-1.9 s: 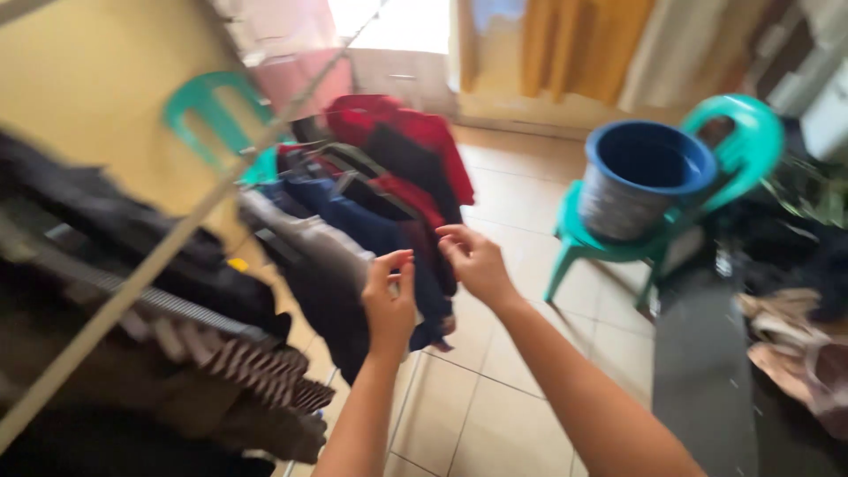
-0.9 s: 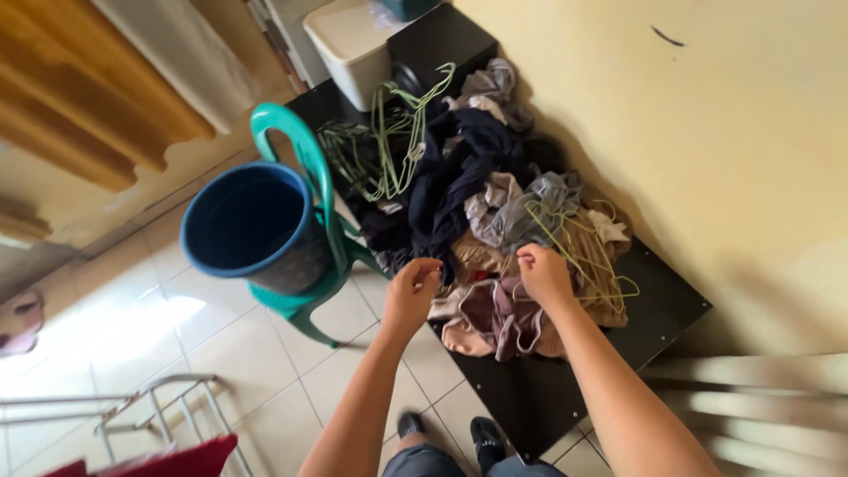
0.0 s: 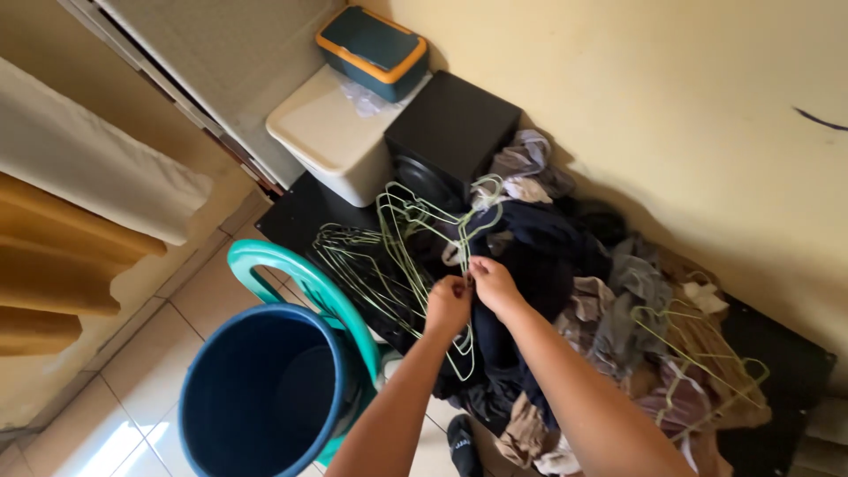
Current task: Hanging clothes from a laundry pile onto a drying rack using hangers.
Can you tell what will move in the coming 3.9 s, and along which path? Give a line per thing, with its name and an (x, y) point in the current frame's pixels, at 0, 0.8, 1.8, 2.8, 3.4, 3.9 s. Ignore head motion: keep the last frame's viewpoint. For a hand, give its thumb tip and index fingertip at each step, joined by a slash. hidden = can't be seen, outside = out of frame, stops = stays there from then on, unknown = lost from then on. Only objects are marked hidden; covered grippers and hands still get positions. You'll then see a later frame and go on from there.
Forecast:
pale green wire hanger: (448, 265) (519, 260) (759, 434) (825, 458) outside outside
tan brown garment: (702, 364) (702, 364) (702, 364) (527, 289) stops
small red garment: (584, 393) (584, 393) (584, 393) (573, 307) (614, 330) (614, 330)
mauve garment: (676, 397) (676, 397) (676, 397) (676, 397) (670, 272) (646, 234)
light lilac-grey garment: (587, 307) hidden (591, 303) (492, 220) stops
left hand: (469, 288)/(465, 282) (426, 269)/(421, 262) (583, 332)/(607, 321) (635, 356)/(640, 348) (675, 214)/(665, 209) (629, 381)/(648, 379)
right hand: (473, 265)/(472, 258) (565, 282)/(560, 280) (782, 388)/(799, 389) (838, 418)/outside outside outside

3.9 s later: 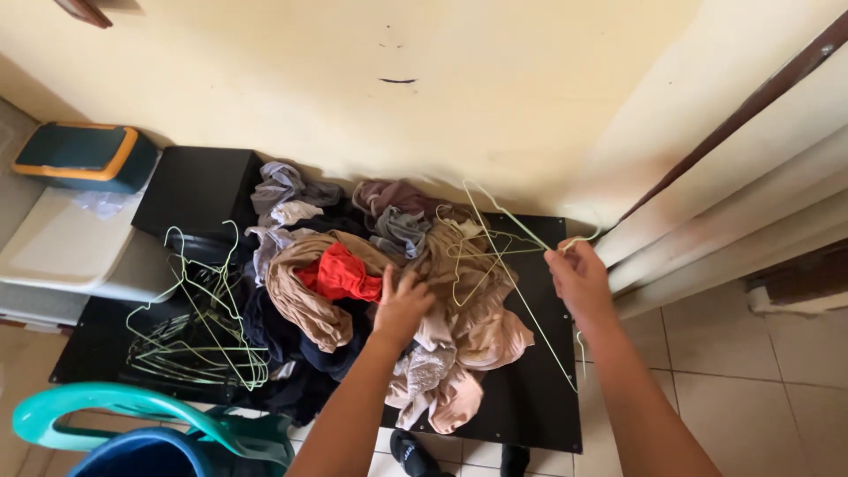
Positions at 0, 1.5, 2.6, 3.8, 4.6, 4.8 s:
pale green wire hanger: (527, 272) (549, 319) (541, 292) (466, 284) (387, 378) (369, 465)
tan brown garment: (311, 291) (372, 312) (366, 304) (403, 316) outside outside
small red garment: (341, 273) (338, 314) (350, 317) (326, 323) outside outside
left hand: (420, 311)/(430, 301) (411, 334)/(370, 322) (417, 335)/(378, 316) (357, 336)/(344, 325) outside outside
right hand: (548, 252)/(557, 253) (537, 274)/(547, 273) (546, 275)/(544, 275) (448, 311)/(443, 275) (386, 405)/(368, 380) outside/(364, 458)

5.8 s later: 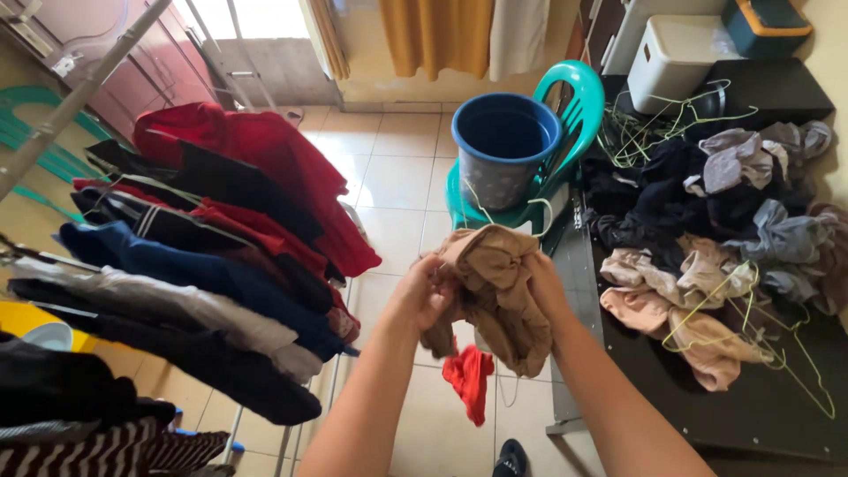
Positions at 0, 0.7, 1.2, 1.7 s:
pale green wire hanger: (510, 219) (465, 273) (508, 217) hidden
tan brown garment: (493, 291) (464, 343) (435, 336) (469, 336)
left hand: (438, 257)/(442, 259) (420, 317)/(429, 316) (414, 321)/(398, 302) (446, 302)/(459, 276)
right hand: (523, 250)/(508, 249) (470, 294)/(456, 287) (530, 243)/(515, 230) (475, 254)/(469, 241)

